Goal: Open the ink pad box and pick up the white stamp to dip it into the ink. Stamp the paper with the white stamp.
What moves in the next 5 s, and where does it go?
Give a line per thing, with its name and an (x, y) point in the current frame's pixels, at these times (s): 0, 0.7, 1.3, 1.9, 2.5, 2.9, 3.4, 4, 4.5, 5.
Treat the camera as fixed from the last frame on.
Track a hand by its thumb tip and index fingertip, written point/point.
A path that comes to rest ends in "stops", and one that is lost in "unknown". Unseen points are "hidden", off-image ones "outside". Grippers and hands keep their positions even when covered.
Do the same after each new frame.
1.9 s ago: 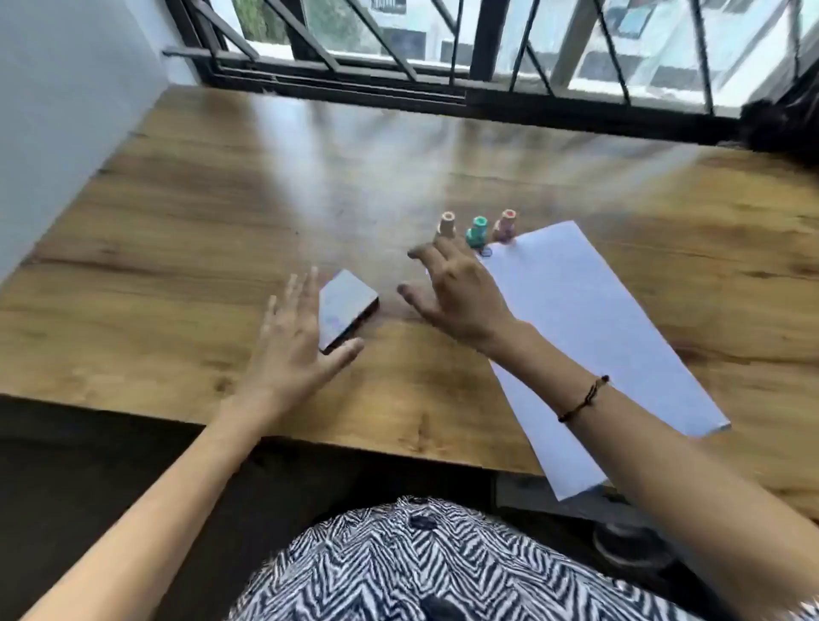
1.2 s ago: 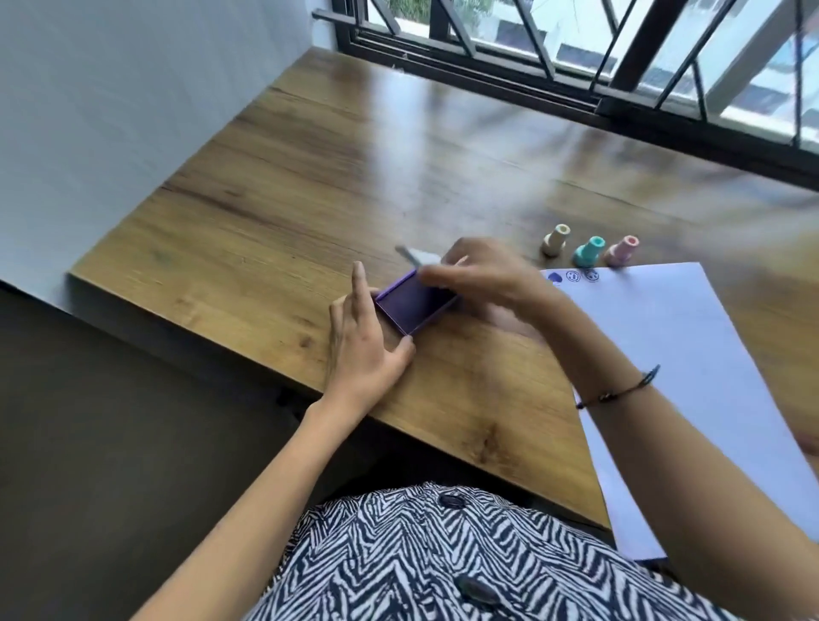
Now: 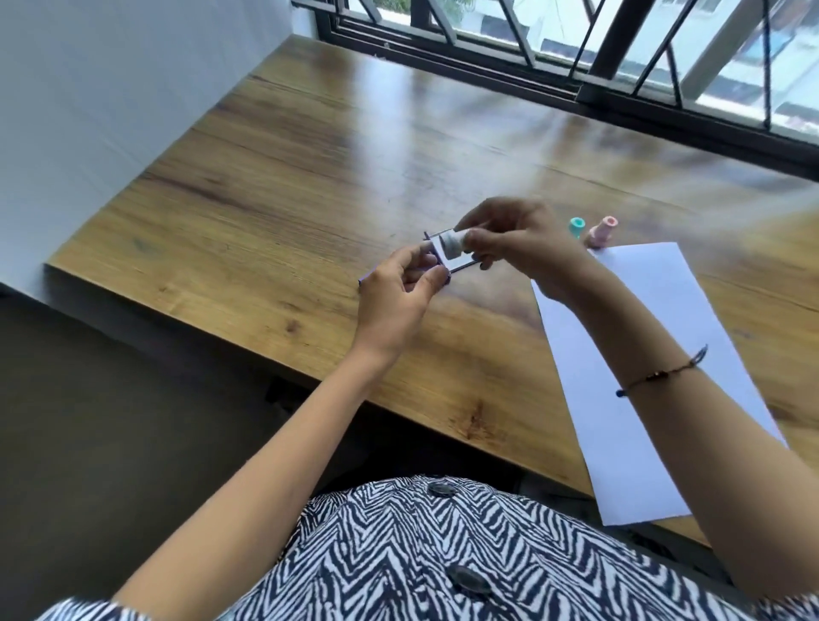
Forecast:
white stamp: (458, 242) (400, 264) (402, 291) (435, 269) (639, 326) (598, 294) (590, 296) (621, 308) (651, 320) (602, 308)
white stamp cap: (447, 245) (385, 266) (356, 266) (388, 252) (595, 350) (591, 353) (593, 354) (593, 354) (590, 353) (547, 333)
left hand: (445, 268)/(438, 243) (386, 275)/(389, 263) (362, 267)/(365, 268) (392, 256)/(395, 253) (592, 356)/(590, 337) (591, 354)/(587, 339) (593, 357)/(588, 340) (593, 361)/(588, 343) (587, 357)/(586, 342) (547, 344)/(545, 326)
right hand: (464, 240)/(457, 233) (405, 260)/(391, 256) (407, 281)/(400, 278) (439, 267)/(429, 263) (639, 318)/(643, 314) (602, 290)/(597, 282) (596, 288)/(593, 281) (595, 292)/(588, 286) (644, 313)/(651, 309) (592, 303)/(597, 297)

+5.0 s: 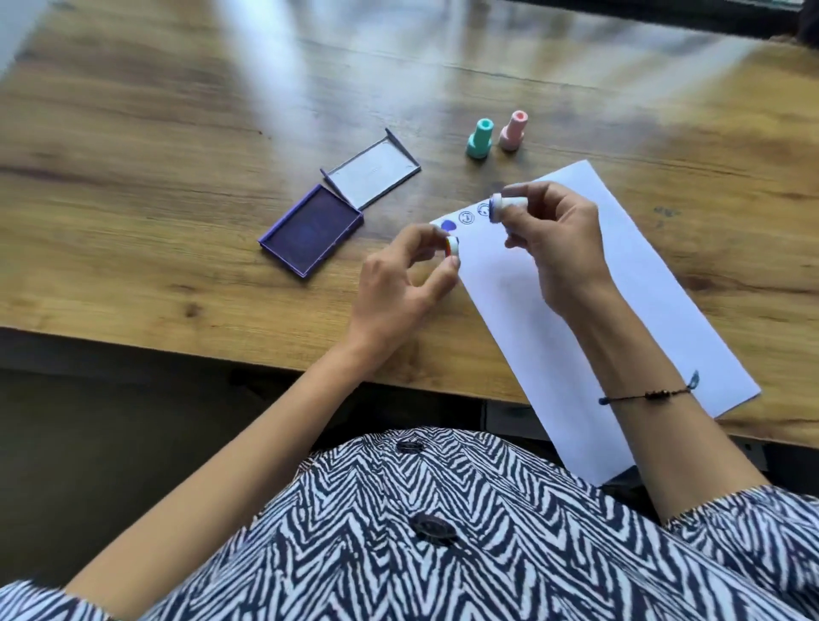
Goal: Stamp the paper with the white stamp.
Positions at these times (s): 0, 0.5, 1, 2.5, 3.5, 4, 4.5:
white stamp: (507, 206) (298, 233) hidden (515, 199) (527, 180) (564, 185) (499, 201)
white stamp cap: (452, 246) (272, 283) (262, 282) (520, 237) (520, 240) (513, 213) (481, 204)
left hand: (453, 257)/(450, 239) (273, 282)/(280, 280) (263, 284)/(271, 282) (521, 238)/(511, 219) (523, 238)/(513, 224) (514, 218)/(510, 209) (478, 214)/(480, 199)
right hand: (494, 203)/(499, 195) (301, 227)/(288, 226) (289, 233)/(277, 226) (524, 187)/(522, 178) (537, 170)/(527, 163) (553, 185)/(561, 175) (488, 197)/(493, 191)

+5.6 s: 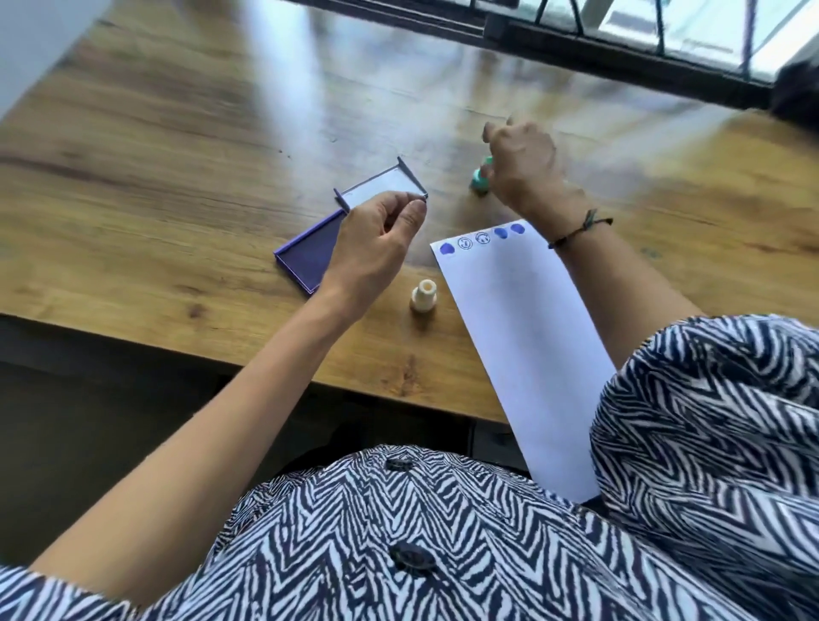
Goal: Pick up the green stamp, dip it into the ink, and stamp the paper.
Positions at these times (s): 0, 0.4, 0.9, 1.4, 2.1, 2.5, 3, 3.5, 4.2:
green stamp: (482, 177) (431, 193) (333, 223) (313, 231) (505, 201) (561, 237) (536, 219) stops
green stamp cap: hidden (418, 197) (296, 232) (251, 238) (395, 218) (537, 251) (529, 265) (530, 266) (533, 271)
left hand: (423, 202)/(431, 203) (406, 211)/(402, 195) (302, 240)/(302, 231) (259, 244)/(256, 236) (407, 229)/(410, 222) (539, 258)/(532, 246) (532, 271)/(522, 252) stops
right hand: (495, 159)/(495, 137) (434, 195)/(432, 189) (339, 228)/(326, 216) (317, 231)/(306, 230) (495, 201)/(498, 198) (560, 231)/(560, 233) (540, 217)/(537, 210) (534, 218)/(533, 209) (542, 220)/(530, 214)

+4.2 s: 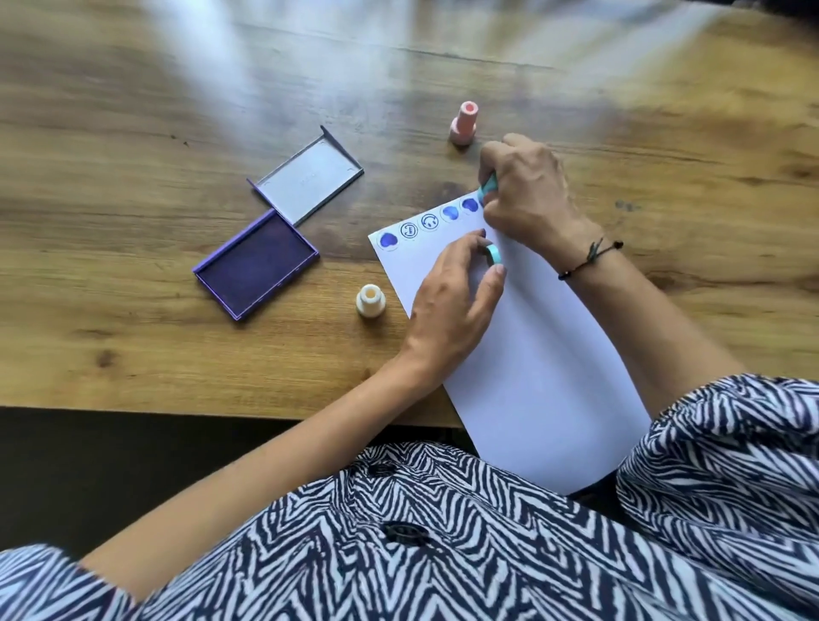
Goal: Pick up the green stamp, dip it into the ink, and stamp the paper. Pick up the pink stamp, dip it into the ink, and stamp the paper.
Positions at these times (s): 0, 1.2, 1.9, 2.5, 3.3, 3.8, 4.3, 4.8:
green stamp: (489, 187) (510, 229) (460, 237) (404, 329) stops
pink stamp: (465, 123) (465, 123) (465, 123) (465, 123) (378, 161) (268, 211) (254, 260) (332, 186)
green stamp cap: (493, 255) (487, 231) (441, 244) hidden hidden hidden hidden hidden
pink stamp cap: hidden hidden hidden hidden (352, 177) (192, 241) (158, 280) (214, 243)
left hand: (495, 261)/(482, 236) (486, 240)/(494, 224) (442, 249)/(428, 244) (372, 199)/(392, 199) (343, 173)/(349, 175) (185, 227)/(191, 240) (152, 267)/(155, 274) (205, 228)/(210, 240)
right hand: (500, 186)/(487, 179) (507, 232)/(507, 225) (454, 234)/(453, 241) (425, 214)/(445, 208) (368, 167)/(370, 170) (253, 216)/(240, 219) (241, 254)/(227, 254) (306, 201)/(297, 192)

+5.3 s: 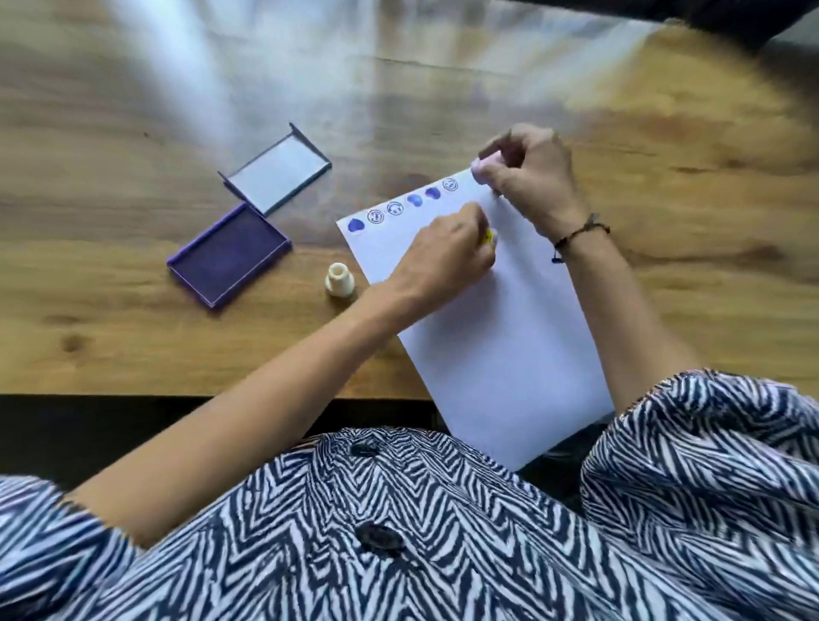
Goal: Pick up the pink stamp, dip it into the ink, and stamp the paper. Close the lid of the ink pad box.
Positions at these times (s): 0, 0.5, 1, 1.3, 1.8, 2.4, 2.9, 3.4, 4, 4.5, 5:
white ink pad lid: (276, 172) (276, 172) (276, 172) (276, 172) (276, 172) (276, 172) (276, 172) (282, 164) (219, 116) (190, 235) (210, 256)
pink stamp: (488, 166) (468, 168) (465, 172) (465, 171) (512, 187) (475, 188) (366, 193) (321, 238) stops
pink stamp cap: (489, 237) (483, 233) (482, 232) (481, 231) (480, 224) (450, 189) (352, 198) hidden hidden hidden hidden
left hand: (488, 225)/(476, 226) (487, 226)/(473, 221) (485, 223)/(471, 220) (487, 223)/(472, 221) (485, 224)/(474, 223) (450, 187)/(453, 190) (361, 192)/(361, 202) (290, 187)/(250, 147) (230, 170)/(186, 106) (210, 318)/(114, 206) (213, 325)/(105, 218)
right hand: (480, 168)/(477, 164) (472, 159)/(463, 158) (475, 164)/(462, 165) (471, 168)/(459, 169) (500, 182)/(508, 178) (462, 181)/(466, 178) (355, 190)/(362, 189) (309, 223)/(311, 208) (241, 49)/(236, 136) (177, 272)/(213, 208) (197, 301)/(223, 223)

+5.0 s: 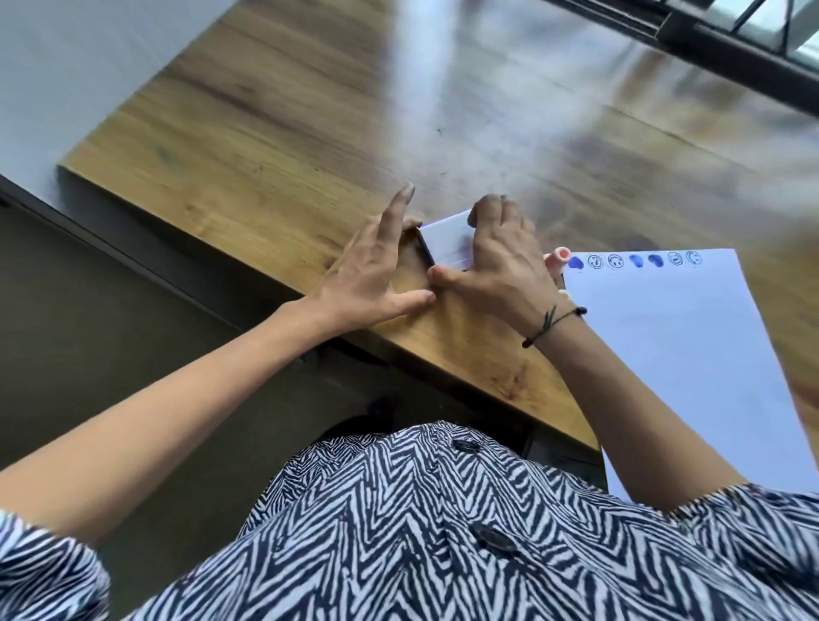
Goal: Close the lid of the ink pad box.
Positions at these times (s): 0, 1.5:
right hand: (432, 271)/(475, 217) (435, 270)/(486, 232)

